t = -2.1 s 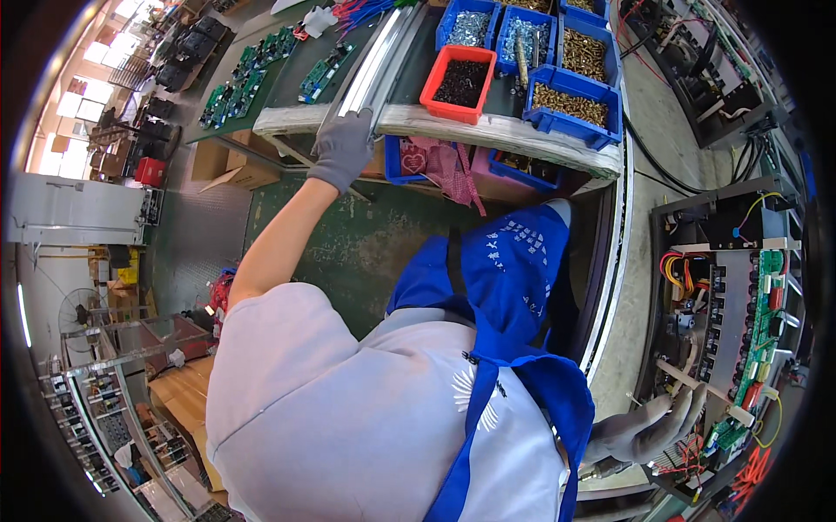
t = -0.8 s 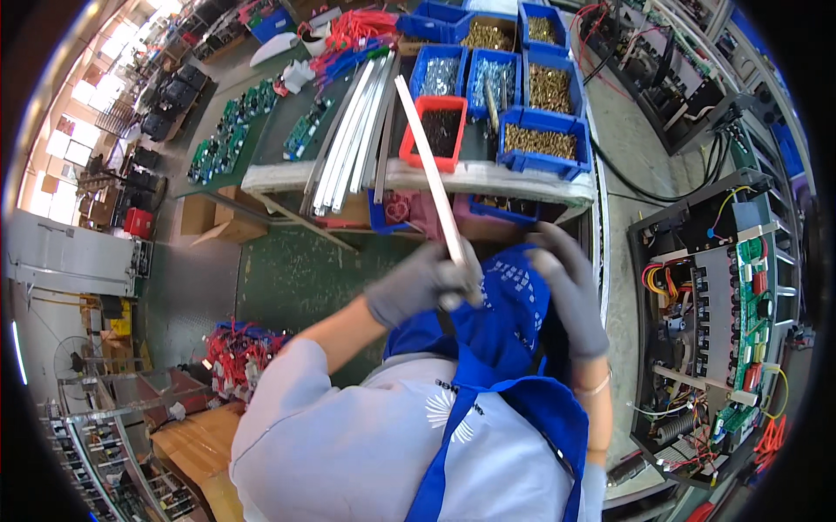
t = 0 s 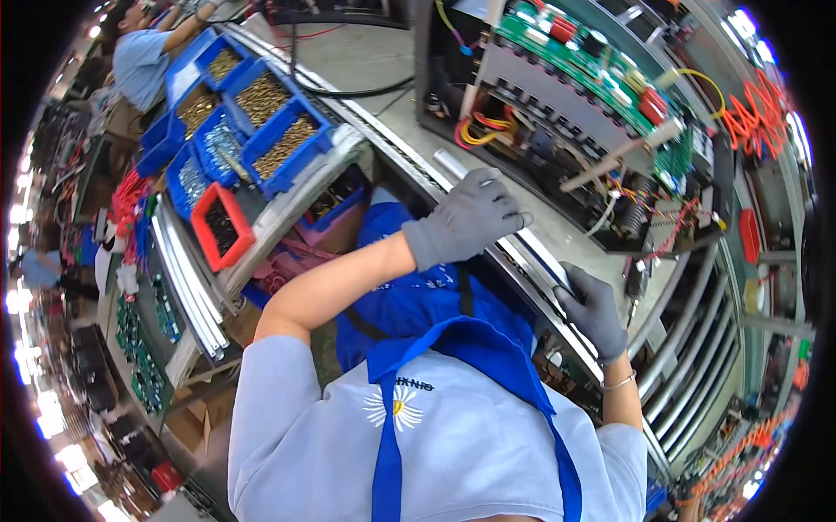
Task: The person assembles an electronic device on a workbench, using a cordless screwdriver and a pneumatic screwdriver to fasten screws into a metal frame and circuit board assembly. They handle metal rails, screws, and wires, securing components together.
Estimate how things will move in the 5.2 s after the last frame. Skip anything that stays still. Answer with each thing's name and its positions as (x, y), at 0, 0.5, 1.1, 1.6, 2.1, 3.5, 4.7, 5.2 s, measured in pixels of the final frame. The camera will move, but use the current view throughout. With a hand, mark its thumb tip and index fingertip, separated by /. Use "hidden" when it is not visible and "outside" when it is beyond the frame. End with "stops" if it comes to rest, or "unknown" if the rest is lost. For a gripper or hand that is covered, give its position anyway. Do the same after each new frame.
long silver metal rail: (525, 236) (532, 235) (621, 95) (639, 69) (625, 86) (642, 85) (614, 59) (614, 59)
long silver metal rail: (520, 243) (524, 237) (537, 235) stops
pneumatic screwdriver with orange coiled hose: (637, 277) (637, 277) (637, 277) (637, 277) (637, 277) (653, 239) (640, 278) (640, 278)
left hand: (502, 230)/(525, 219) (513, 219)/(527, 211) (591, 91)/(632, 86) (554, 31)/(592, 24) (551, 31)/(580, 22) (547, 27)/(582, 17) (501, 128)/(541, 119) (263, 113)/(272, 101)
right hand: (559, 291)/(561, 265) (569, 279)/(575, 253) (670, 203)/(684, 169) (664, 121)/(675, 96) (604, 237)/(629, 210) (698, 212)/(732, 212) (696, 261)/(732, 252) (652, 230)/(686, 202)

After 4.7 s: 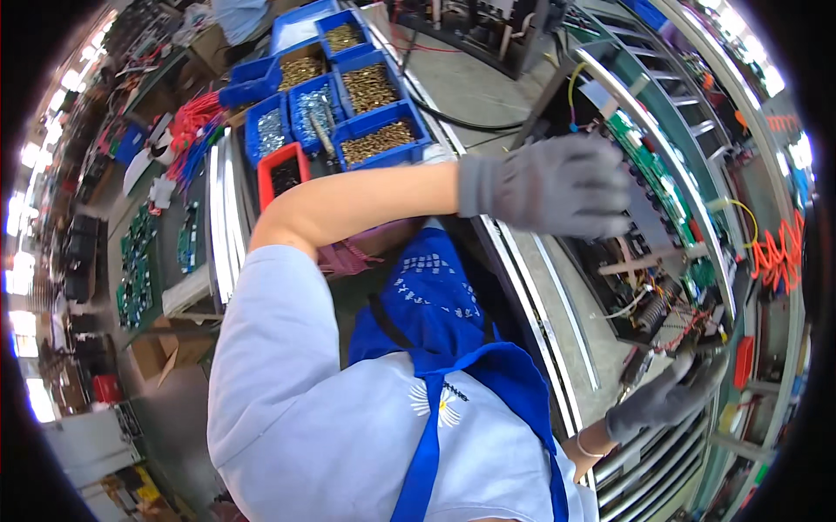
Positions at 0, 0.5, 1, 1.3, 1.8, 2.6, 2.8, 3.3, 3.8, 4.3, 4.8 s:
small brass screw: hidden hidden hidden (366, 71) (506, 168) (614, 102) (615, 99) (623, 99) (623, 101) hidden hidden
small brass screw: hidden hidden hidden (366, 71) (493, 166) (497, 191) (502, 200) (513, 214) (583, 204) (684, 254) (734, 228)
left hand: (584, 203)/(618, 208) (360, 100)/(371, 92) (362, 97)/(365, 95) (361, 80)/(364, 77) (502, 150)/(502, 142) (496, 191)/(505, 175) (498, 201)/(509, 188) (507, 214)/(522, 202) (579, 195)/(586, 195) (681, 271)/(681, 256) (665, 167)/(666, 99)
right hand: (696, 356)/(726, 355) (669, 322)/(702, 306) (662, 319)/(695, 299) (660, 336)/(689, 316) (521, 208)/(536, 179) (614, 112)/(624, 112) (616, 106)/(629, 110) (623, 102)/(642, 108) (592, 219)/(607, 208) (670, 276)/(683, 263) (732, 236)/(743, 230)

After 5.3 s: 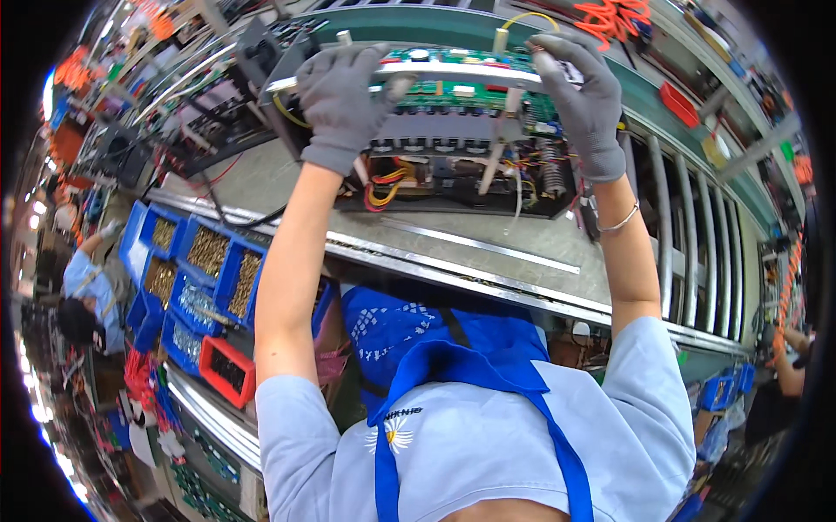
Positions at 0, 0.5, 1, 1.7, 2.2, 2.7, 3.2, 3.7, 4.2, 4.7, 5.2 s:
pneumatic screwdriver with orange coiled hose: (589, 215) hidden hidden (588, 205) (645, 217) (653, 322) (576, 375) (355, 433) (203, 421) (149, 83) outside
small brass screw: (530, 47) (519, 86) (516, 86) stops
small black screw: hidden hidden hidden hidden hidden hidden (214, 359) (256, 316) (369, 219) (297, 158) (221, 93)
left hand: (412, 82)/(385, 49) (412, 83)/(376, 66) (410, 79)/(376, 64) (408, 77)/(379, 33) (281, 267)/(258, 246) (229, 371)/(229, 364) (203, 366)/(205, 355) (209, 341)/(216, 323) (336, 216)/(368, 207) (250, 125)/(300, 106) (289, 107)/(288, 112)
right hand: (538, 62)/(536, 44) (534, 108)/(532, 91) (527, 94)/(539, 71) (580, 216)/(605, 199) (642, 199)/(642, 193) (749, 266)/(758, 233) (703, 266)/(709, 212) (644, 340)/(710, 255) (562, 270)/(650, 29) outside outside

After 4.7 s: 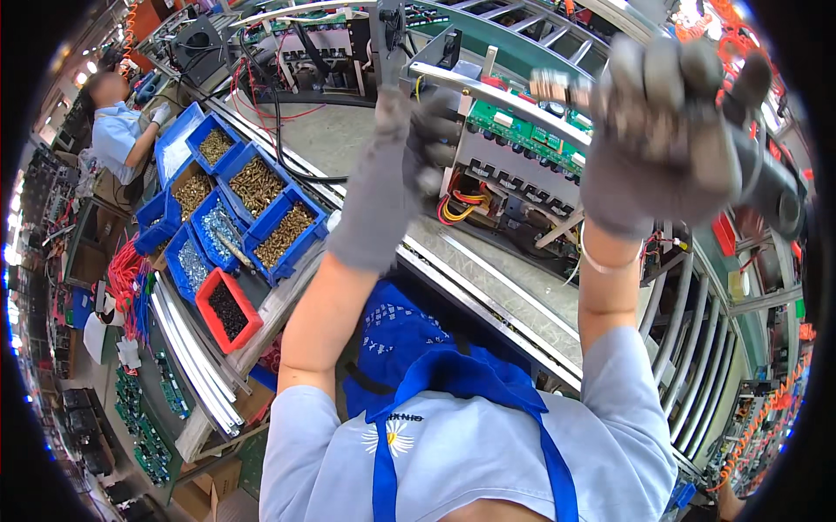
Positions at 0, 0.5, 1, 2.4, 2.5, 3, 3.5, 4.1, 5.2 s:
long silver metal rail: (555, 121) (549, 126) (538, 117) (530, 115) (530, 115) (531, 116) (589, 144) stops
pneumatic screwdriver with orange coiled hose: (692, 141) outside outside (425, 2) (423, 3) (424, 9) (589, 153) (692, 413) (690, 384)
small black screw: (439, 152) (397, 46) (405, 60) (414, 63) (413, 63) (414, 66) hidden hidden hidden
left hand: (412, 95)/(448, 101) (423, 91)/(416, 95) (434, 80)/(419, 83) (433, 84)/(425, 69) (432, 84)/(425, 69) (431, 89)/(423, 63) (389, 212)/(395, 197) (583, 258)/(593, 259) (588, 257)/(588, 266)
right hand: (711, 128)/(693, 80) outside outside outside stops

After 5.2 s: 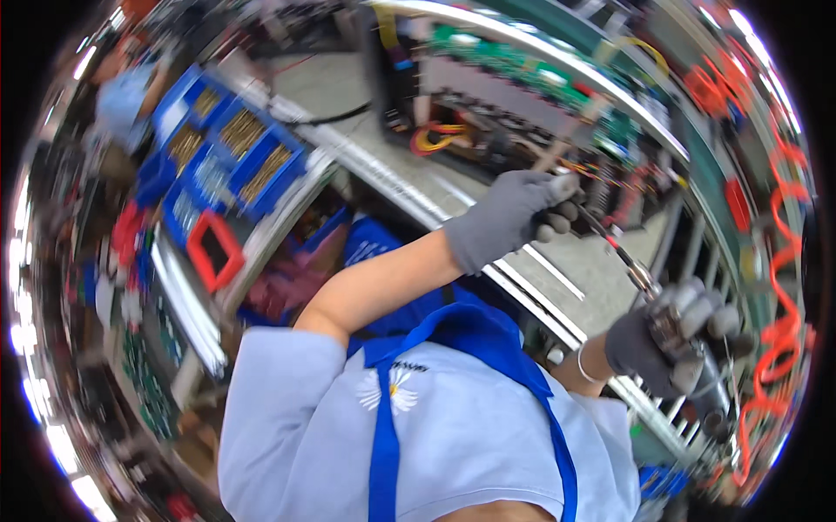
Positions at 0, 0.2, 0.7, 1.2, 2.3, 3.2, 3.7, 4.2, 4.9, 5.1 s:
pneumatic screwdriver with orange coiled hose: (686, 346) (668, 345) (581, 309) (514, 269) (472, 228) (585, 269) (594, 274) (578, 268) (579, 266) (574, 257)
left hand: (567, 184)/(570, 197) (486, 211)/(479, 205) (449, 198)/(455, 170) (501, 245)/(499, 213) (200, 162)/(202, 160) (169, 159)/(176, 158) (253, 63)/(273, 58) (603, 34)/(614, 42) (599, 85)/(609, 84) (600, 87)/(611, 86)
right hand: (685, 353)/(742, 318) (670, 346)/(725, 305) (541, 301)/(623, 228) (474, 264)/(515, 184) (493, 253)/(461, 218) (593, 286)/(581, 233) (627, 285)/(580, 235) (600, 292)/(574, 235) (627, 276)/(580, 216) (622, 272)/(576, 215)

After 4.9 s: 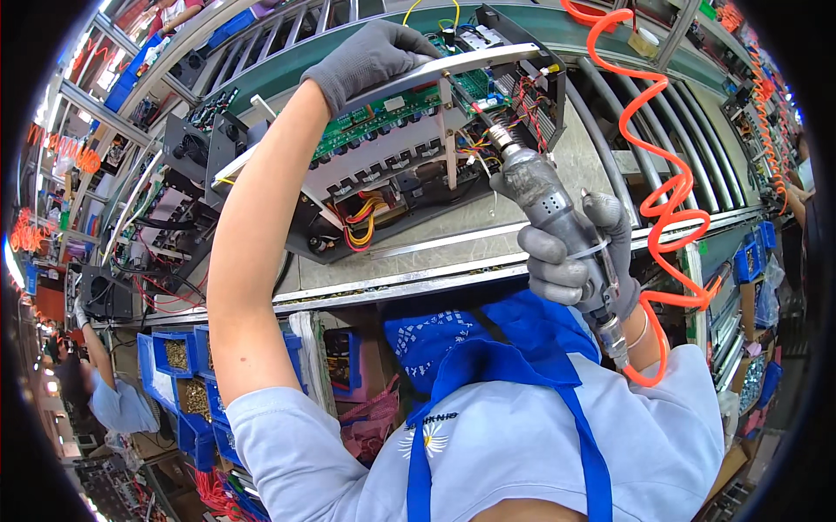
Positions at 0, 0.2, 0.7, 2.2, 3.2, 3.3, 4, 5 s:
slim metal wrench: (255, 413) (255, 413) (255, 413) (255, 413) (253, 410) (253, 413) (306, 38) (412, 5)
left hand: (430, 67)/(435, 58) (432, 68)/(438, 58) (419, 68)/(434, 60) (238, 355)/(245, 371) (216, 395)/(221, 401) (211, 398)/(217, 404) (359, 37)/(368, 31) (446, 52)/(444, 48)
right hand: (593, 189)/(520, 188) (587, 192)/(517, 193) (567, 192)/(519, 202) (575, 174)/(534, 196) (574, 175)/(557, 199) (574, 176)/(555, 198) (588, 172)/(497, 180) (567, 185)/(508, 186)

